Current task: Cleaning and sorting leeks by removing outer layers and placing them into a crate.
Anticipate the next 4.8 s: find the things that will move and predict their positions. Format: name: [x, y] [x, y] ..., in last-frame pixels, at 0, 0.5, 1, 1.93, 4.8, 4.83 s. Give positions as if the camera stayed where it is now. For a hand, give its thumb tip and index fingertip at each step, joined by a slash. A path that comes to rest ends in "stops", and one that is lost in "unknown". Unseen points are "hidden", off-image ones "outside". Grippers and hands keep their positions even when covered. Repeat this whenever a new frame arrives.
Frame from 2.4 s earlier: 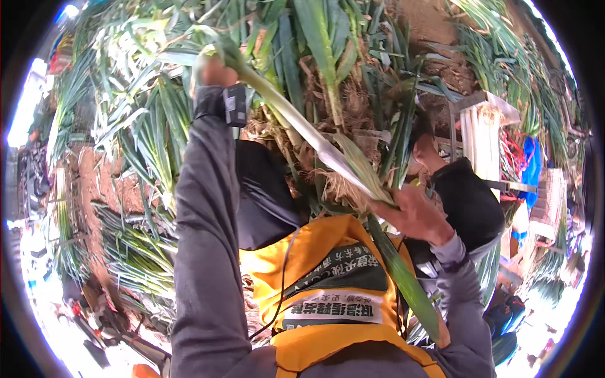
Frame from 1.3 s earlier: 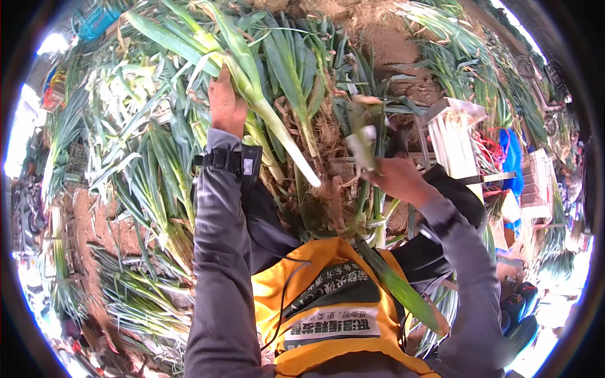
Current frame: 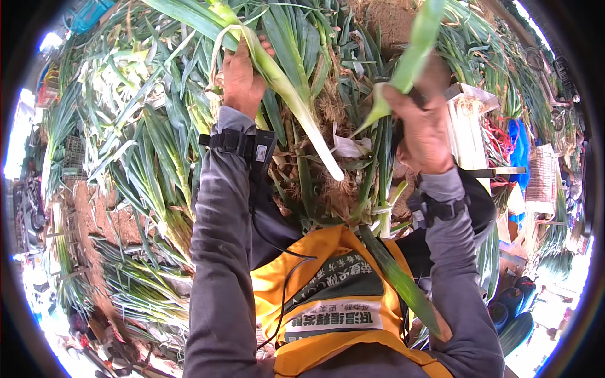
slender leek: [276, 77] [268, 87] [308, 75] [311, 92] [207, 82] [214, 78]
left hand: [245, 35]/[256, 34] [253, 56]/[263, 44] [280, 50]/[283, 39] [290, 53]/[289, 32] [175, 52]/[175, 56] [172, 51]/[172, 57]
right hand: [394, 87]/[398, 84] [335, 133]/[340, 117] [311, 97]/[318, 78] [328, 96]/[318, 86] [426, 220]/[415, 235] [445, 209]/[430, 225]

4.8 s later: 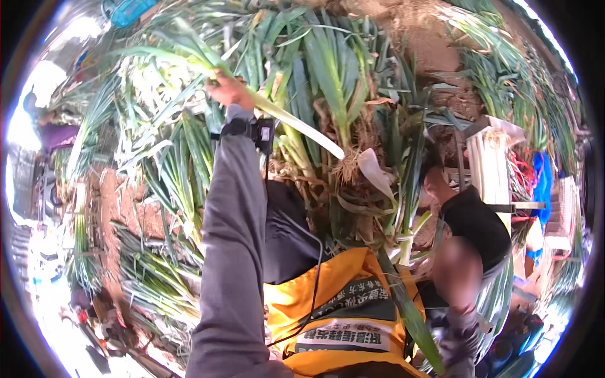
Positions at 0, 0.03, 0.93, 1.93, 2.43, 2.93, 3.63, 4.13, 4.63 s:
slender leek: [253, 98] [261, 95] [343, 89] [349, 87] [315, 71] [335, 77] [337, 83] [292, 93] [265, 82]
green leek leaf with pale sheath: hidden hidden [342, 23] [397, 81] [415, 103] hidden hidden hidden hidden
left hand: [225, 65]/[225, 69] [224, 64]/[222, 70] [325, 51]/[345, 54] [337, 59]/[338, 53] [312, 46]/[307, 39] [339, 58]/[328, 48] [340, 58]/[328, 51] [261, 40]/[244, 35] [214, 52]/[213, 54]
right hand: [442, 248]/[431, 261] [460, 239]/[445, 253] [351, 87]/[348, 71] [406, 75]/[407, 76] [422, 118]/[418, 115] [346, 112]/[353, 100] [348, 126]/[352, 117] [367, 209]/[370, 206] [358, 204]/[361, 200]

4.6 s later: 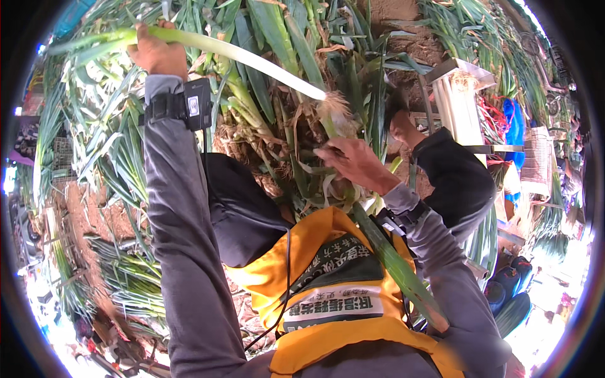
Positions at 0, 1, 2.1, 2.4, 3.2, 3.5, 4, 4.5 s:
slender leek: [203, 43] [573, 114] [482, 165] [481, 164] [483, 170] [482, 166] [478, 163] hidden
left hand: [144, 24]/[144, 26] [346, 61]/[346, 61] [339, 98]/[336, 99] [351, 105]/[345, 108] [320, 97]/[314, 101] [302, 98]/[297, 102] [303, 96]/[301, 98] [249, 29]/[256, 30]
right hand: [323, 157]/[326, 152] [560, 89]/[556, 84] [483, 178]/[485, 179] [481, 176]/[484, 177] [483, 179]/[486, 180] [480, 177]/[484, 179] [478, 170]/[482, 173] [504, 101]/[492, 88]

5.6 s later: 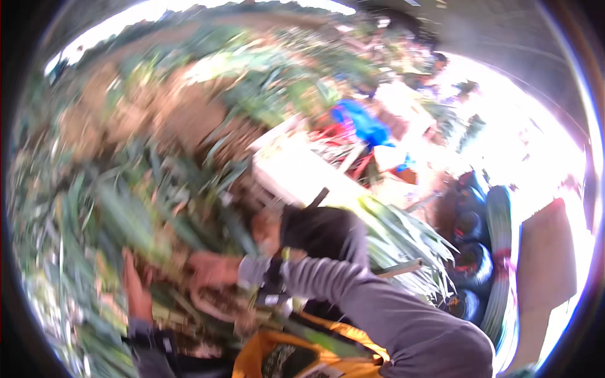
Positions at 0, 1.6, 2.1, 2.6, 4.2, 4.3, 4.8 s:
thick leafy leek: [165, 255] [114, 269] [116, 273] [113, 271] [101, 268] [100, 270] [109, 266]
left hand: [125, 254]/[132, 252] [113, 238]/[102, 215] [79, 240]/[79, 236] [96, 267]/[86, 261] [77, 250]/[79, 243] [72, 251]/[76, 245] [79, 245]/[86, 235]
right hand: [191, 283]/[191, 268] [235, 283]/[223, 275] [235, 311]/[238, 296] [283, 267]/[282, 267] [250, 281]/[246, 271] [268, 279]/[267, 269] [126, 281]/[109, 255]

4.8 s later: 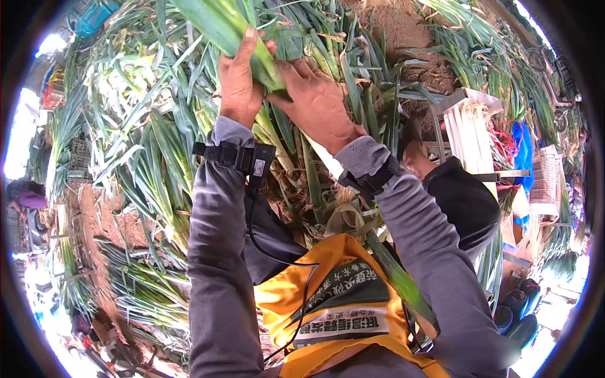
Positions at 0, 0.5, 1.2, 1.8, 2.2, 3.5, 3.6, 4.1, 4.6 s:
thick leafy leek: [267, 71] [297, 86] [254, 74] [230, 105] [209, 107] [227, 85] [224, 82] [285, 74] [296, 77]
leek leaf with wide white sheath: hidden [287, 49] [337, 138] [353, 194] [384, 240] [348, 192] stops
left hand: [246, 30]/[254, 31] [266, 39]/[267, 30] [226, 38]/[215, 33] [190, 77]/[197, 74] [181, 78]/[181, 76] [178, 68]/[172, 72] [180, 56]/[171, 61] [265, 31]/[264, 25] [276, 35]/[269, 20]
right hand: [273, 97]/[279, 61] [303, 92]/[305, 78] [341, 143]/[341, 136] [356, 203]/[356, 196] [405, 250]/[400, 238] [397, 161]/[398, 149] [380, 147]/[380, 133] [288, 64]/[285, 54] [291, 63]/[298, 59]

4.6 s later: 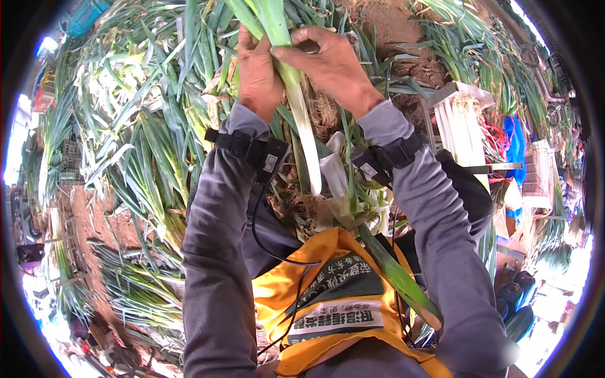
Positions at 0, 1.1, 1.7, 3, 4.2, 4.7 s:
thick leafy leek: [288, 71] [241, 80] [219, 92] [215, 82] [237, 74] [222, 78]
long dark green leek leaf: [274, 21] [328, 103] [312, 197] stops
left hand: [269, 29]/[262, 15] [218, 34]/[200, 26] [182, 53]/[159, 50] [157, 71]/[163, 68] [185, 63]/[185, 61] [169, 68]/[172, 63]
right hand: [284, 56]/[290, 52] [380, 135]/[363, 131] [321, 165]/[328, 136] [323, 137]/[315, 118] [365, 200]/[364, 188] [331, 136]/[328, 128]

